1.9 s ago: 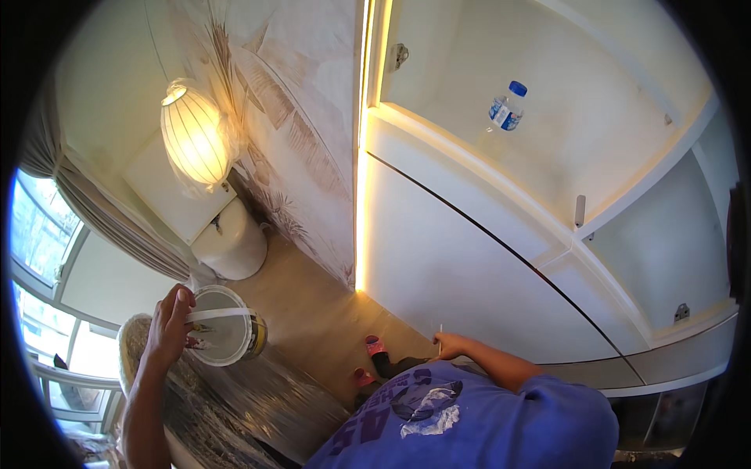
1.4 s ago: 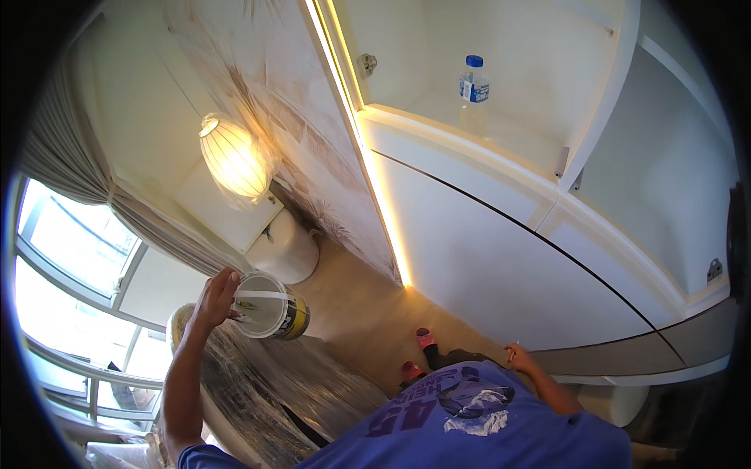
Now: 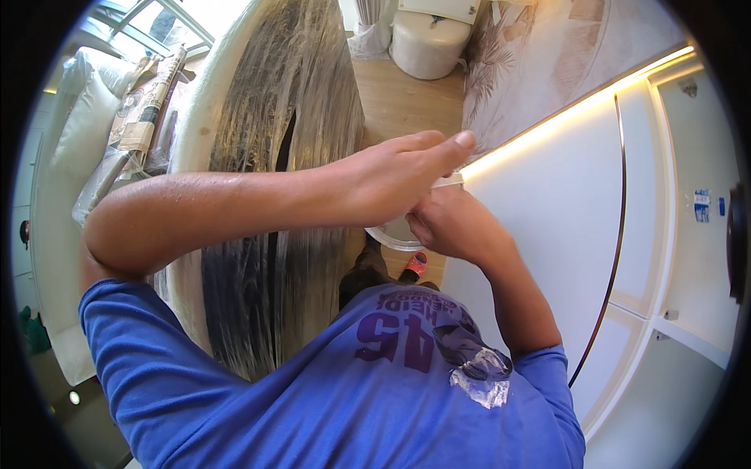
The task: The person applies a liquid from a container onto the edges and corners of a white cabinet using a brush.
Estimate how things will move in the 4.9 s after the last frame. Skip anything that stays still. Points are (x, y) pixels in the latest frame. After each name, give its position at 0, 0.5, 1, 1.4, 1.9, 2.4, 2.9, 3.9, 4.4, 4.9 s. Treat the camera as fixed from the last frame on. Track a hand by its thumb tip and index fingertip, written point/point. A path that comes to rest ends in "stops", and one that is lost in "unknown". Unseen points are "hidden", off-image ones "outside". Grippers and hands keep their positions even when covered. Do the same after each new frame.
small white paint bucket with handle: (401, 223) (378, 184) (374, 163) (395, 143) (415, 120) (421, 127) (419, 123) (419, 125) (417, 124) (414, 130)
thin wooden paintbrush: hidden hidden (422, 202) (452, 218) (472, 226) (480, 224) (656, 251) (707, 179) (704, 172) (702, 167)
left hand: (466, 133)/(443, 179) (482, 91)/(452, 132) (441, 56)/(426, 118) (448, 50)/(432, 106) (415, 38)/(413, 89) (399, 42)/(399, 98) (389, 32)/(391, 86) (391, 45)/(388, 103) (388, 47)/(388, 107) (381, 50)/(384, 106)
right hand: (413, 220)/(407, 208) (398, 162)/(397, 152) (413, 196)/(408, 184) (450, 221)/(442, 206) (460, 221)/(456, 204) (467, 224)/(466, 214) (650, 251)/(649, 234) (695, 178)/(692, 175) (691, 172)/(690, 171) (688, 165)/(688, 164)

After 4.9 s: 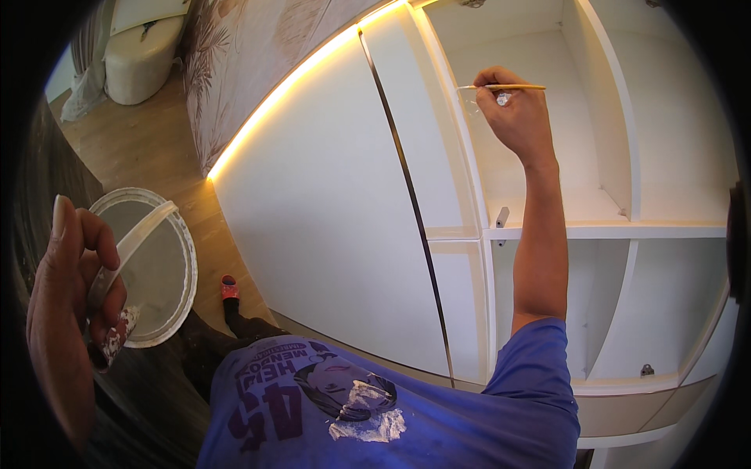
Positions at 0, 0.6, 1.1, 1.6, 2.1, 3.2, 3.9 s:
small white paint bucket with handle: (141, 267) (144, 264) (142, 266) (142, 265) (141, 265) (139, 260) (125, 318)
thin wooden paintbrush: (502, 87) (498, 85) (498, 85) (490, 75) (488, 72) (486, 70) (224, 326)
left hand: (52, 195)/(97, 258) (57, 197)/(99, 259) (60, 190)/(103, 261) (62, 191)/(106, 264) (65, 199)/(102, 269) (64, 192)/(109, 264) (77, 189)/(125, 264)
right hand: (483, 90)/(480, 87) (479, 90)/(478, 89) (481, 91)/(482, 92) (471, 77)/(469, 76) (472, 78)/(472, 79) (470, 74)/(469, 74) (201, 325)/(183, 313)

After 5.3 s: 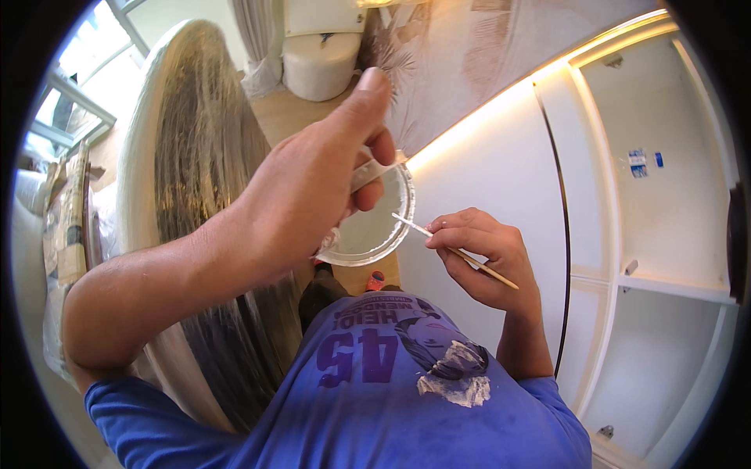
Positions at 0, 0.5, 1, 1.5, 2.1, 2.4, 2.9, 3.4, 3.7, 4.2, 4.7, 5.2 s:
small white paint bucket with handle: (366, 215) (409, 205) (385, 146) (352, 129) (352, 111) (365, 99) (375, 106) (386, 113) (388, 113) (396, 113) (388, 109) (390, 110)
thin wooden paintbrush: (455, 251) hidden hidden hidden hidden (406, 148) (444, 163) (433, 169) (430, 159) (464, 161) (651, 182) (636, 171)
left hand: (372, 80)/(377, 164) (471, 94)/(435, 154) (453, 73)/(429, 125) (413, 46)/(384, 104) (408, 26)/(387, 84) (393, 25)/(379, 76) (386, 39)/(376, 85) (365, 31)/(363, 77) (367, 26)/(365, 70) (364, 15)/(365, 62) (364, 26)/(362, 73) (362, 26)/(359, 74)
right hand: (448, 252)/(436, 243) (385, 219)/(385, 215) (369, 150)/(360, 144) (346, 134)/(339, 138) (353, 133)/(348, 129) (409, 153)/(404, 142) (429, 160)/(425, 149) (431, 169)/(420, 164) (425, 160)/(417, 154) (459, 156)/(449, 157) (641, 172)/(642, 168) (624, 158)/(627, 156)

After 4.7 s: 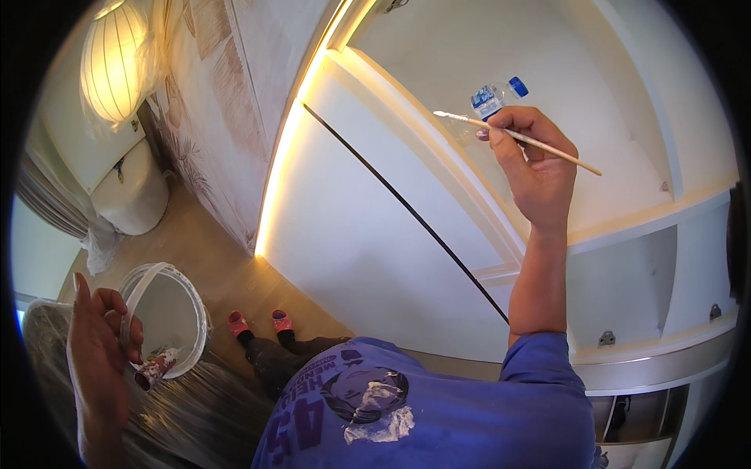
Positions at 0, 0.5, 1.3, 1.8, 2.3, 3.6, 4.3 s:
thin wooden paintbrush: (518, 137) (487, 140) (476, 126) (473, 124) (477, 128) (475, 144) (479, 143)
right hand: (497, 132)/(495, 125) (461, 131)/(464, 126) (451, 122)/(450, 119) (448, 120)/(447, 118) (454, 125)/(451, 120) (455, 137)/(451, 131) (460, 134)/(452, 126)

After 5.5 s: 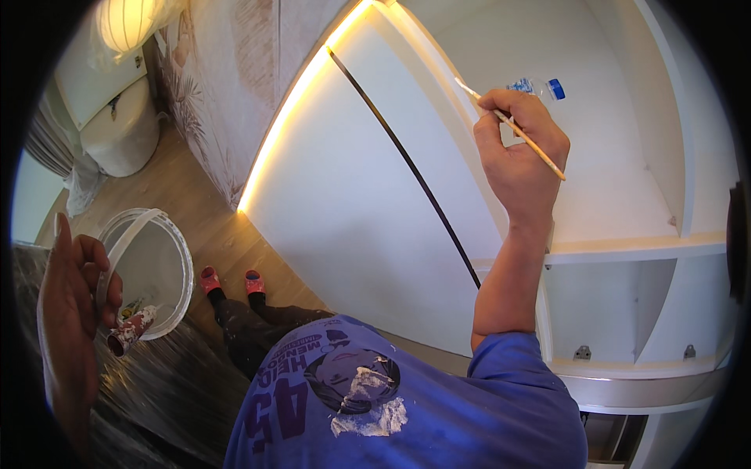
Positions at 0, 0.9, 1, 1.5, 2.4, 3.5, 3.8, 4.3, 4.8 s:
thin wooden paintbrush: (512, 125) (519, 132) (516, 130) (521, 128) (528, 141) (496, 89) (485, 79) (491, 100) (511, 189)
left hand: (59, 216)/(96, 263) (63, 210)/(101, 260) (61, 212)/(99, 261) (63, 214)/(98, 261) (63, 215)/(99, 262) (67, 206)/(105, 261) (68, 201)/(108, 257) (61, 207)/(104, 262) (53, 212)/(102, 263)
right hand: (496, 112)/(491, 103) (499, 120)/(494, 111) (500, 118)/(493, 111) (499, 118)/(493, 112) (506, 129)/(504, 124) (453, 72)/(480, 62) (443, 69)/(475, 61) (459, 95)/(483, 79) (477, 183)/(504, 150)

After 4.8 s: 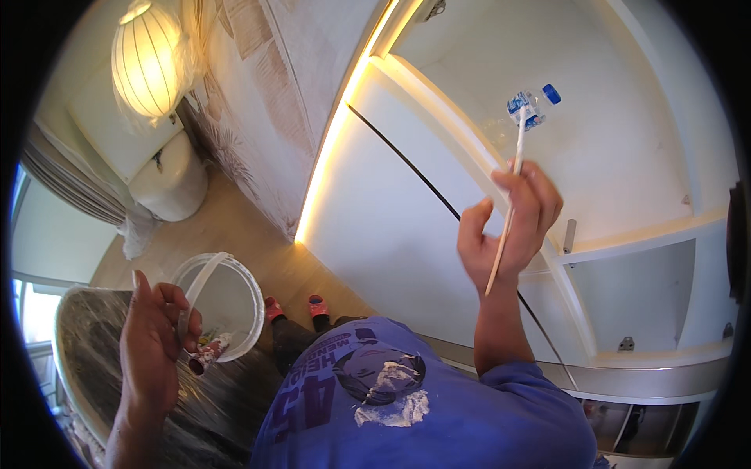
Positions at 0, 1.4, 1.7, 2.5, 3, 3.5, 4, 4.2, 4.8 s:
thin wooden paintbrush: (512, 202) (515, 205) (531, 137) (532, 137) (525, 132) (519, 135) (521, 145) (524, 144) (525, 157)
left hand: (132, 269)/(181, 302) (137, 272)/(179, 317) (143, 263)/(185, 303) (149, 262)/(180, 303) (148, 263)/(178, 302) (152, 264)/(183, 303) stops
right hand: (484, 200)/(496, 170) (503, 204)/(497, 185) (512, 137)/(505, 131) (512, 131)/(506, 123) (504, 126)/(498, 122) (498, 131)/(495, 124) (501, 140)/(498, 132) (503, 139)/(500, 131) (509, 150)/(505, 143)

